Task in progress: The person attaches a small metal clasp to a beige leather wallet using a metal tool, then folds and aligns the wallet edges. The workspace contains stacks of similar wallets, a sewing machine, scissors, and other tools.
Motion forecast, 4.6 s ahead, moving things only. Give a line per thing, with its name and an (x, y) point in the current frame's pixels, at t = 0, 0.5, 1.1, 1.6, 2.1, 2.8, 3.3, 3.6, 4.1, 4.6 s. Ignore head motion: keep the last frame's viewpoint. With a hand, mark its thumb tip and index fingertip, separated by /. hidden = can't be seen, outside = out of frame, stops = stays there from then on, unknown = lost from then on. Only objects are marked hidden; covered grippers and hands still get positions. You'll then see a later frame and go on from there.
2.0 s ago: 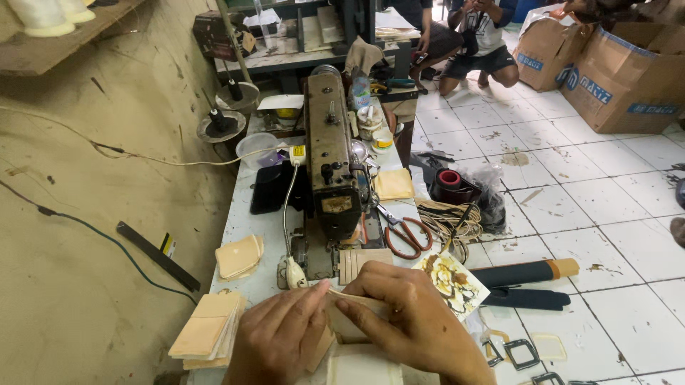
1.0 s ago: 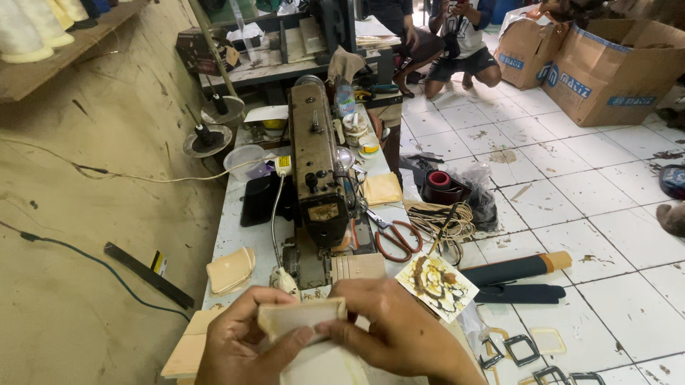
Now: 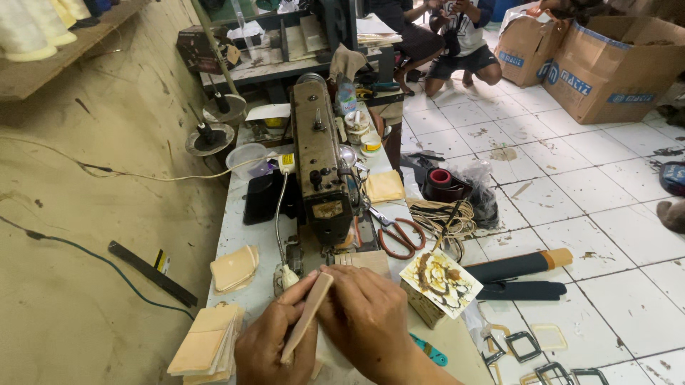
beige leather wallet piece with white lining: (310, 318) (309, 317) (307, 306) (309, 308) (308, 306) (307, 302) (297, 300) (285, 311) (298, 313) (318, 316)
left hand: (309, 306)/(314, 311) (304, 309)/(314, 303) (302, 298)/(300, 284) (308, 299)/(310, 294) (303, 290)/(303, 294) (298, 287)/(296, 287) (292, 281)/(295, 263) (291, 287)/(293, 266) (298, 292)/(272, 303) (301, 294)/(297, 289)
right hand: (318, 282)/(322, 277) (317, 281)/(318, 280) (325, 272)/(326, 270) (319, 282)/(322, 275) (325, 274)/(319, 271) (322, 274)/(314, 267) (330, 281)/(321, 271) (328, 294)/(323, 291) (333, 291)/(330, 286) (329, 286)/(331, 285)

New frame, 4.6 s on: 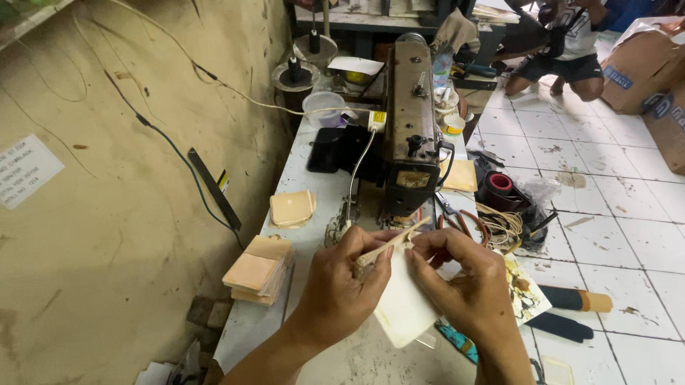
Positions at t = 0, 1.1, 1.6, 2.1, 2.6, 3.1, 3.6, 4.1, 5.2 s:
beige leather wallet piece with white lining: (398, 280) (405, 282) (411, 289) (409, 288) (397, 290) (391, 275) (386, 285) (372, 279) (381, 285)
left hand: (391, 255)/(386, 248) (400, 248)/(408, 245) (405, 250)/(412, 245) (396, 266)/(399, 258) (376, 263)/(380, 263) (385, 263)/(376, 237) (377, 257)/(370, 253) (371, 252)/(346, 262) (377, 264)/(371, 265)
right hand: (413, 256)/(415, 255) (415, 260)/(408, 256) (417, 259)/(409, 262) (410, 265)/(399, 257) (400, 276)/(388, 255) (426, 255)/(418, 249) (402, 285)/(404, 265) (387, 255)/(382, 242) (390, 270)/(391, 250)

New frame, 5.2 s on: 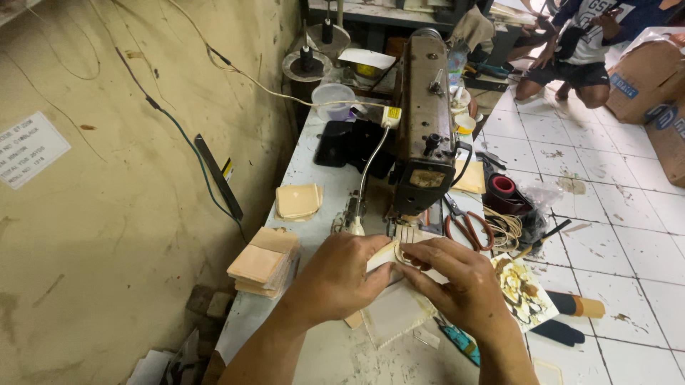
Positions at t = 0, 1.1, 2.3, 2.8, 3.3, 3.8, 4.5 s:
beige leather wallet piece with white lining: (392, 287) (391, 280) (392, 286) (408, 248) (412, 284) (405, 274) (400, 280)
left hand: (388, 265)/(381, 265) (393, 273)/(368, 275) (396, 282)/(370, 278) (386, 236)/(377, 243) (407, 264)/(412, 248) (395, 249)/(398, 242) (398, 248)/(386, 259)
right hand: (402, 271)/(404, 251) (403, 259)/(411, 260) (410, 258)/(406, 251) (438, 239)/(442, 217) (422, 257)/(421, 246) (411, 255)/(413, 237) (403, 253)/(410, 239)

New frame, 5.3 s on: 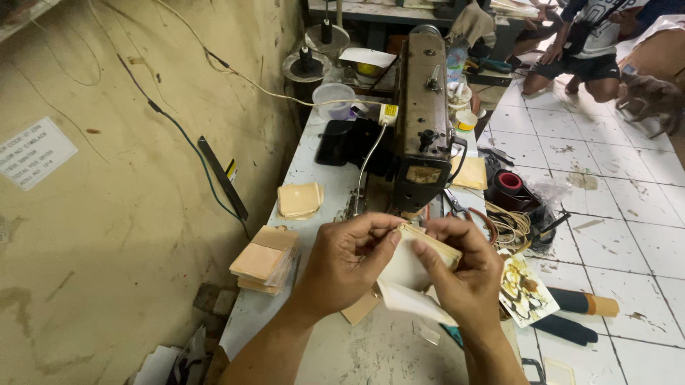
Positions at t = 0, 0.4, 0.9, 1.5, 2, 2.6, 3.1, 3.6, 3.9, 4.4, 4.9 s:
beige leather wallet piece with white lining: (415, 273) (419, 275) (440, 268) (446, 287) (448, 282) (406, 303) (400, 292) (395, 317) (402, 320) (403, 328) (381, 319)
left hand: (400, 238)/(408, 230) (392, 237)/(396, 222) (398, 255)/(392, 260) (401, 270)/(408, 263) (396, 264)/(406, 255) (399, 261)/(400, 249) (390, 262)/(395, 255) (380, 290)/(386, 275) (354, 280)/(376, 268) (366, 298)/(371, 285) (332, 286)/(339, 277)
right hand: (417, 246)/(428, 227) (408, 255)/(421, 255) (434, 245)/(450, 248) (422, 284)/(420, 264) (418, 284)/(423, 244) (391, 287)/(387, 281) (393, 278)/(405, 277) (394, 288)/(393, 287) (407, 286)/(425, 302) (405, 300)/(417, 314) (397, 299)/(401, 307)

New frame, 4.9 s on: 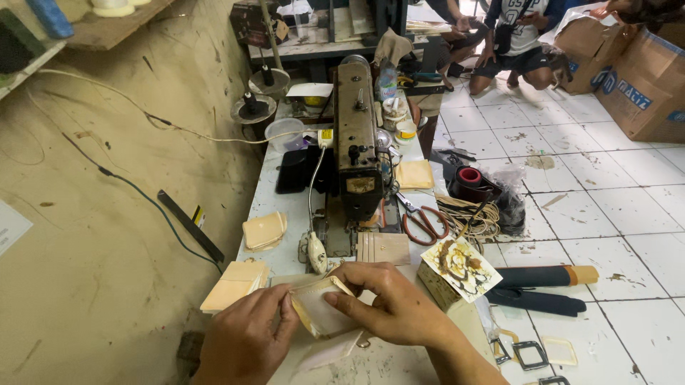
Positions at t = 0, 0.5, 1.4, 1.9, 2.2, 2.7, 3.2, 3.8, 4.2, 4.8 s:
beige leather wallet piece with white lining: (326, 319) (338, 381) (348, 376) outside outside outside outside outside outside outside
left hand: (284, 300)/(289, 291) (316, 347)/(320, 334) (336, 345)/(337, 349) (342, 359)/(340, 369) (353, 376)/outside (354, 375)/(354, 383) (358, 376)/outside (360, 376)/outside (364, 376)/outside (363, 375)/(364, 376)
right hand: (328, 296)/(336, 303) (344, 356)/(345, 350) (347, 351)/(345, 337) (351, 357)/(353, 346) (366, 380)/(366, 366) (364, 375)/(368, 369) (367, 376)/(363, 369) (371, 373)/(367, 361) (372, 380)/(368, 369) (373, 367)/(370, 365)

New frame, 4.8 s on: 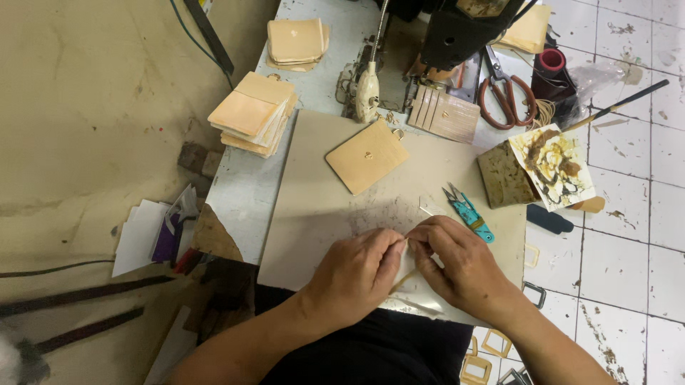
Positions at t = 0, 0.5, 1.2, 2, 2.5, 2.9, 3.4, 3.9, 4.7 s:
beige leather wallet piece with white lining: (407, 278) (408, 278) (404, 273) (417, 280) (414, 282) (419, 273) (429, 283) (430, 287) (419, 269)
left hand: (399, 249)/(398, 249) (395, 247)/(395, 254) (395, 243)/(393, 248) (401, 257)/(401, 255) (403, 249)/(400, 253) (396, 241)/(399, 241) (400, 245)/(408, 235) (390, 241)/(393, 246) (386, 245)/(402, 230)
right hand: (415, 245)/(411, 241) (416, 246)/(412, 238) (413, 240)/(412, 232) (440, 219)/(438, 217) (415, 247)/(420, 237) (414, 258)/(420, 228) (415, 263)/(412, 252) (415, 261)/(422, 274) (402, 247)/(412, 253)

